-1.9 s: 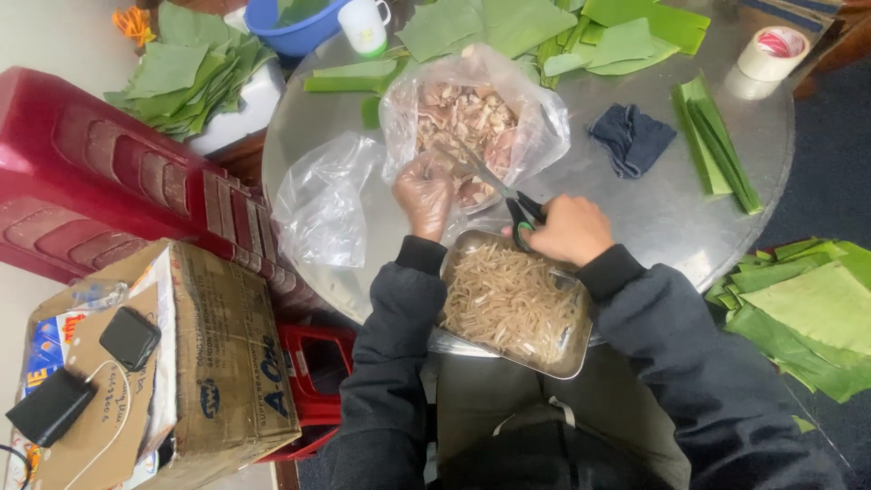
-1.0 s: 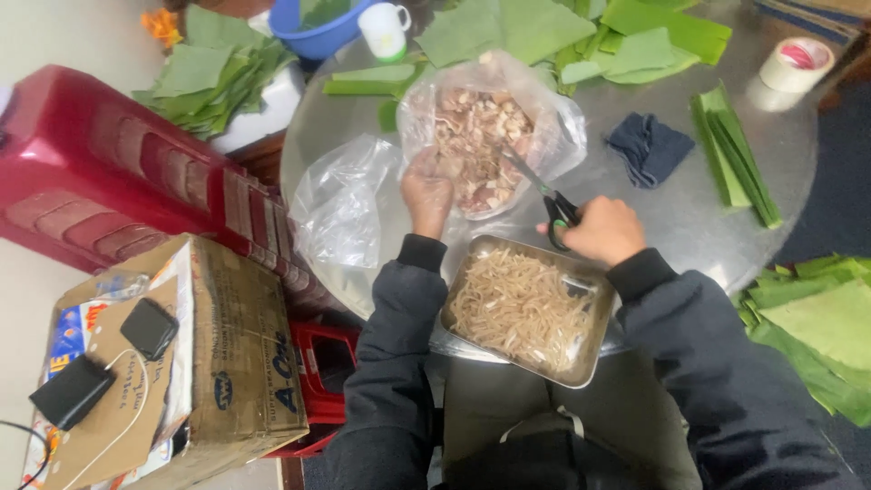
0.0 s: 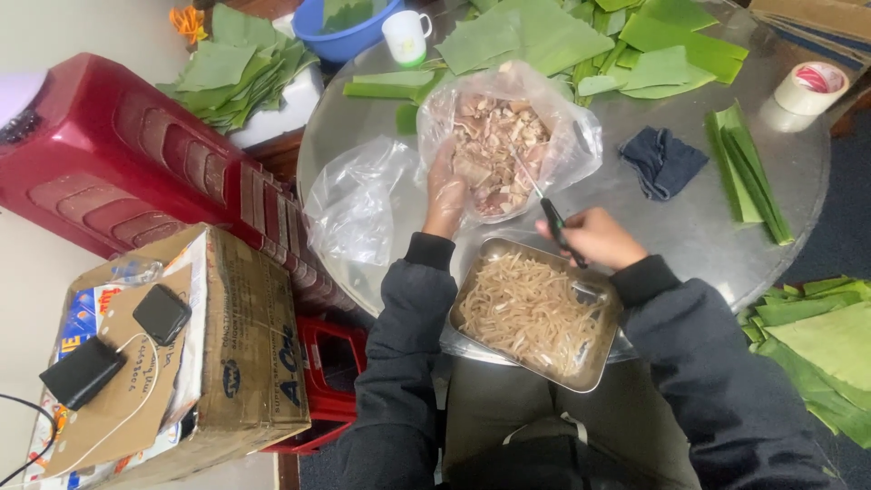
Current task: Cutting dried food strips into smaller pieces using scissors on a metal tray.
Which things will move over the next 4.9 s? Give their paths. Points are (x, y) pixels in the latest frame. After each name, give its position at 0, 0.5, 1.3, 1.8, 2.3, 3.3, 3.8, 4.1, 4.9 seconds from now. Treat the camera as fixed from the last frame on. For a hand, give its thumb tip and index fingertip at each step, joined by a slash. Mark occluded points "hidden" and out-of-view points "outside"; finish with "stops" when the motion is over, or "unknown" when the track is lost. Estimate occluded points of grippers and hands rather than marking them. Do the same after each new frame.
black and green scissors: (543, 200) (523, 200) (525, 192) (528, 187) (523, 187) (524, 176) (528, 155) (520, 166) (509, 163)
left hand: (464, 185)/(450, 144) (468, 166)/(476, 165) (478, 178)/(479, 174) (479, 175)/(482, 170) (490, 174)/(490, 154) (488, 178)/(481, 176) (482, 169)/(485, 155) (477, 169)/(475, 166) (474, 170)/(471, 178)
right hand: (540, 230)/(553, 247) (526, 245)/(541, 248) (523, 237)/(558, 226) (529, 228)/(567, 218) (513, 228)/(547, 239) (513, 224)/(564, 204) (524, 200)/(561, 194) (515, 207)/(558, 203) (506, 206)/(554, 197)

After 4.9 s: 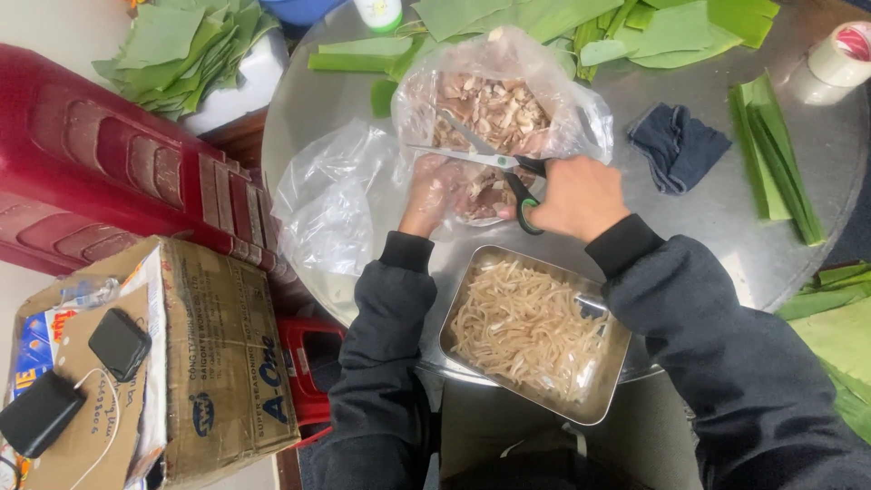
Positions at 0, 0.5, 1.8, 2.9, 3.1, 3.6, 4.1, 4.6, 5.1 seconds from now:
black and green scissors: (505, 162) (495, 159) (507, 151) (551, 151) (561, 158) (553, 172) (586, 238) (596, 389) (582, 388)
pale food strip: hidden hidden hidden hidden hidden (455, 182) (450, 213) (512, 322) (538, 353)
left hand: (463, 168)/(460, 179) (457, 158)/(454, 170) (450, 155)/(462, 150) (459, 180)/(454, 181) (463, 171)/(468, 138) (447, 182)/(458, 138) (459, 227)/(443, 173) (518, 312)/(516, 289) (556, 350)/(548, 336)
right hand: (502, 215)/(557, 200) (509, 210)/(541, 198) (507, 197)/(544, 188) (569, 193)/(600, 173) (572, 213)/(611, 188) (550, 224)/(593, 210) (564, 303)/(604, 306) (574, 447)/(591, 435) (563, 439)/(582, 445)

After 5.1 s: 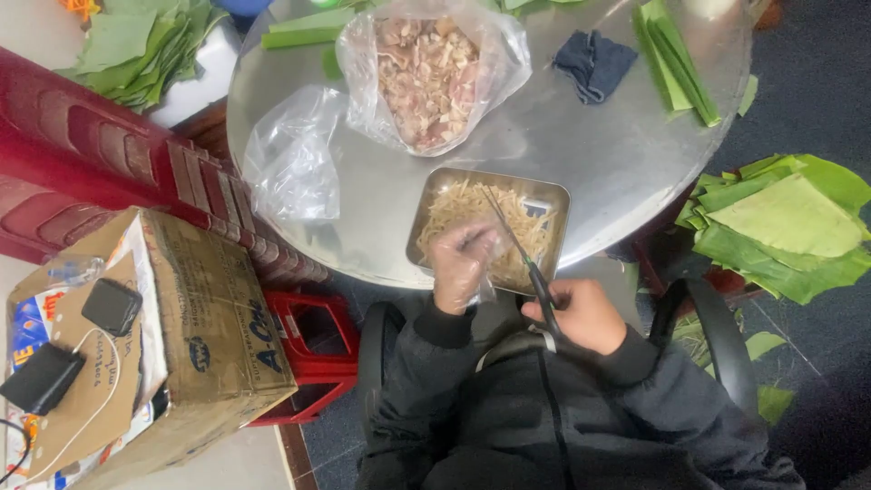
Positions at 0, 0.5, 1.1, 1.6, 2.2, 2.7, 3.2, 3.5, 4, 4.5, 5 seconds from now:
black and green scissors: (529, 264) (534, 282) (538, 267) (535, 280) (531, 284) (527, 280) (531, 292) (527, 294) (526, 291) (528, 288) (522, 294)
pale food strip: (487, 237) (456, 237) (493, 249) (481, 242) (482, 241) (491, 240) (476, 237) (483, 240) (475, 241) (484, 247) (481, 240)
left hand: (502, 231)/(493, 221) (465, 220)/(447, 211) (514, 246)/(498, 229) (498, 239)/(485, 233) (471, 234)/(478, 236) (488, 240)/(493, 246) (467, 231)/(471, 240) (480, 244)/(480, 257) stops
right hand: (518, 308)/(537, 314) (525, 326)/(541, 321) (528, 310)/(545, 313) (529, 325)/(544, 318) (524, 327)/(545, 336) (517, 320)/(536, 332) (525, 336)/(539, 342) (520, 337)/(533, 339) (520, 333)/(539, 344) (523, 328)/(540, 343) (516, 334)/(528, 333)

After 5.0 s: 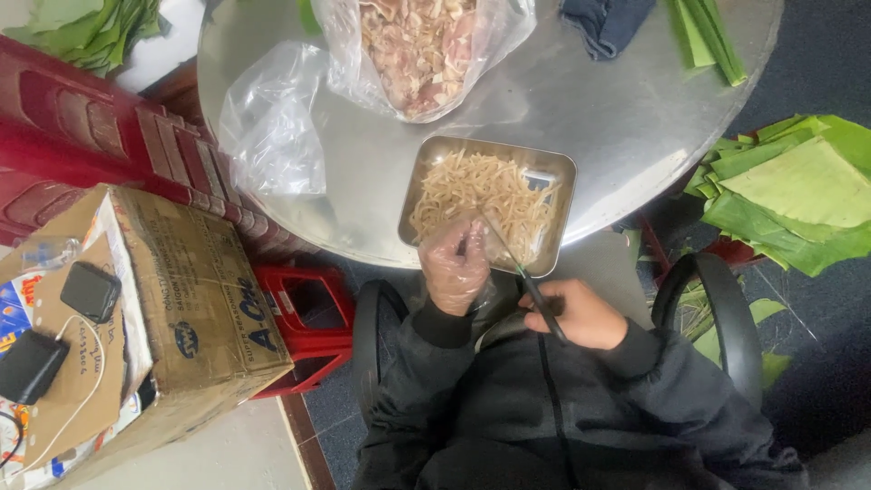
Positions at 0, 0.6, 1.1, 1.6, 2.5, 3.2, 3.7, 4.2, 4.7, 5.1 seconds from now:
pale food strip: (479, 219) (484, 221) (477, 215) (487, 223) (470, 218) (472, 215) (470, 214) (488, 222) (460, 216) (468, 216)
left hand: (481, 219)/(481, 235) (483, 221)/(484, 235) (474, 215)/(479, 229) (486, 218)/(487, 231) (467, 218)/(473, 229) (469, 218)/(471, 226) (468, 218)/(473, 228) (489, 222)/(488, 236) (453, 209)/(457, 233) (468, 216)/(471, 235)

